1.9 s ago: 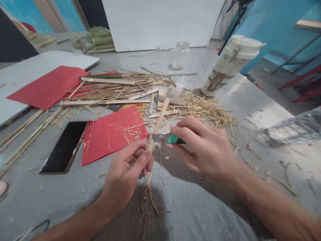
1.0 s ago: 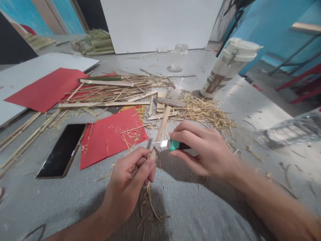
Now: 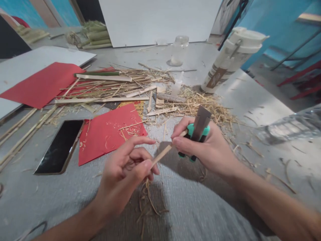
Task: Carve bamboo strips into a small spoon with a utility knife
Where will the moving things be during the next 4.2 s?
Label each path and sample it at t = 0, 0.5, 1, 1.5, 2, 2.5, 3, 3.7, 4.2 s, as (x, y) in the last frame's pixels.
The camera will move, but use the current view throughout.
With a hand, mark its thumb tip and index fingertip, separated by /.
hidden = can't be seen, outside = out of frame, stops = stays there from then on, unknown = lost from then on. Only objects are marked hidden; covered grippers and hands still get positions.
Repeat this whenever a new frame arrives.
carved bamboo spoon: (160, 156) (140, 159) (137, 149) (133, 148) (146, 154) (166, 159) (152, 144) (154, 149) (153, 147)
green and black utility knife: (197, 134) (194, 144) (195, 142) (194, 144) (197, 137) (198, 129) (172, 147) (174, 151) (177, 144)
left hand: (152, 158)/(153, 148) (153, 159)/(150, 154) (143, 148)/(140, 147) (141, 146)/(140, 146) (148, 151)/(149, 152) (167, 163)/(170, 174) (151, 145)/(148, 166) (155, 149)/(150, 174) (153, 151)/(149, 177)
right hand: (168, 141)/(176, 141) (164, 147)/(170, 148) (164, 146)/(169, 145) (164, 143)/(167, 151) (168, 132)/(178, 150) (173, 127)/(181, 139) (159, 153)/(165, 148) (161, 156)/(166, 149) (166, 143)/(171, 140)

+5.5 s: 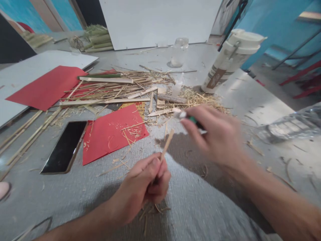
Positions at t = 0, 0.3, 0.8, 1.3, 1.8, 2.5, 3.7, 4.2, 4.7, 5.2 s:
carved bamboo spoon: (162, 157) (156, 149) (158, 147) (155, 152) (156, 155) (157, 146) (153, 175) (163, 150) (163, 144) (156, 145)
green and black utility knife: (195, 121) (194, 126) (176, 148) (186, 135) (180, 139) (174, 152) (184, 142) (199, 129) (203, 126) (202, 131)
left hand: (163, 153)/(158, 176) (158, 148)/(161, 164) (158, 147)/(154, 168) (157, 149)/(158, 168) (161, 154)/(157, 176) (160, 151)/(158, 171) (162, 154)/(166, 174) (151, 153)/(163, 175) (159, 160)/(148, 149) (149, 156)/(141, 143)
right hand: (183, 121)/(184, 124) (182, 124)/(181, 127) (162, 151)/(168, 147) (175, 134)/(175, 135) (172, 135)/(176, 136) (162, 153)/(166, 151) (165, 144)/(165, 146) (180, 125)/(182, 125) (183, 123)/(186, 122) (184, 134)/(189, 134)

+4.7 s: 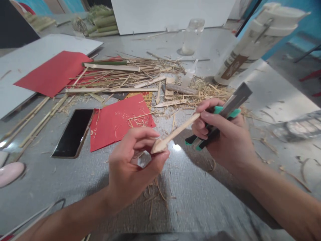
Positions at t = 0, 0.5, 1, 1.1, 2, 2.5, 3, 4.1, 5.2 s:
carved bamboo spoon: (174, 135) (167, 135) (160, 143) (159, 145) (158, 138) (160, 136) (158, 136) (161, 137) (163, 137)
green and black utility knife: (221, 117) (220, 122) (215, 153) (216, 156) (183, 145) (183, 141) (181, 145) (185, 138) (186, 136)
left hand: (168, 151)/(158, 139) (159, 146)/(153, 131) (157, 144)/(151, 133) (161, 145)/(157, 139) (161, 131)/(161, 152) (161, 134)/(157, 159) (159, 133)/(156, 158) (162, 134)/(158, 158) (164, 134)/(161, 159)
right hand: (197, 113)/(200, 113) (197, 125)/(203, 125) (191, 155)/(199, 160) (191, 158)/(199, 161) (176, 147)/(172, 143) (174, 143)/(177, 145) (174, 145)/(177, 147) (178, 139)/(181, 142) (180, 137)/(182, 139)

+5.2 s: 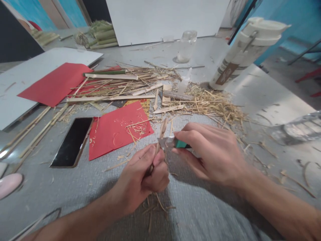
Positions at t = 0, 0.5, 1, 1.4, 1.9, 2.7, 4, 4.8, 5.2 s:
carved bamboo spoon: (159, 145) (159, 144) (159, 143) (159, 144) (162, 151) (158, 148) (160, 145) stops
green and black utility knife: (183, 143) (185, 142) (186, 141) (185, 141) (184, 138) (179, 140) (172, 142) (182, 139) (174, 144)
left hand: (160, 142)/(158, 167) (160, 143)/(158, 167) (160, 143)/(158, 167) (158, 143)/(155, 166) (159, 142)/(159, 145) (163, 151)/(162, 143) (156, 151)/(151, 156) (155, 153)/(153, 159) (154, 154)/(153, 160)
right hand: (176, 144)/(179, 145) (177, 142)/(180, 143) (179, 141)/(181, 143) (179, 141)/(179, 141) (173, 140)/(177, 139) (170, 142)/(176, 145) (181, 152)/(177, 153) (174, 140)/(179, 148) (177, 150)/(179, 154)

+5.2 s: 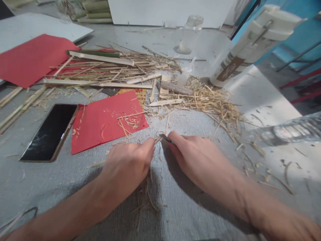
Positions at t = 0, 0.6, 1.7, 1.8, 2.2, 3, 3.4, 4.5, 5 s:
green and black utility knife: (169, 140) (166, 138) (193, 148) (194, 151) (196, 153) (176, 135) (172, 142) (173, 138) (196, 128)
left hand: (147, 149)/(146, 155) (149, 149)/(146, 156) (155, 148)/(156, 140) (156, 149)/(157, 141) (156, 151)/(160, 143) (159, 141)/(156, 156) (158, 143)/(151, 159) (155, 145)/(153, 160) (159, 147)/(161, 159)
right hand: (172, 146)/(173, 151) (178, 150)/(172, 150) (174, 129)/(169, 128) (174, 129)/(169, 130) (175, 129)/(175, 134) (172, 138)/(169, 140) (162, 146)/(163, 145) (164, 144)/(164, 139) (183, 129)/(169, 120)

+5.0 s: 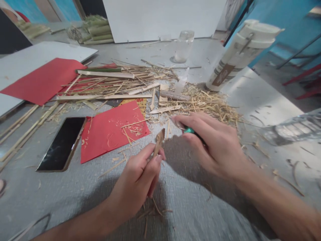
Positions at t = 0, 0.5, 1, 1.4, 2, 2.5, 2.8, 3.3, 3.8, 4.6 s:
carved bamboo spoon: (156, 149) (158, 149) (158, 150) (157, 150) (153, 153) (150, 153) (151, 151) (152, 152) (152, 151) (154, 142)
green and black utility knife: (192, 133) (175, 138) (172, 141) (169, 145) (183, 141) (173, 150) (170, 151) (174, 143) (173, 144) (177, 142)
left hand: (161, 152)/(163, 164) (161, 153)/(163, 167) (162, 153)/(164, 168) (162, 152)/(162, 168) (155, 146)/(165, 161) (151, 140)/(155, 161) (153, 141)/(153, 163) (154, 140)/(153, 162) (153, 141)/(153, 164) (157, 146)/(157, 160)
right hand: (180, 135)/(168, 127) (172, 142)/(176, 152) (170, 146)/(173, 155) (168, 148)/(178, 160) (173, 141)/(175, 150) (167, 154)/(158, 147) (164, 156)/(157, 147) (168, 148)/(161, 136) (168, 149)/(160, 137) (170, 147)/(162, 137)

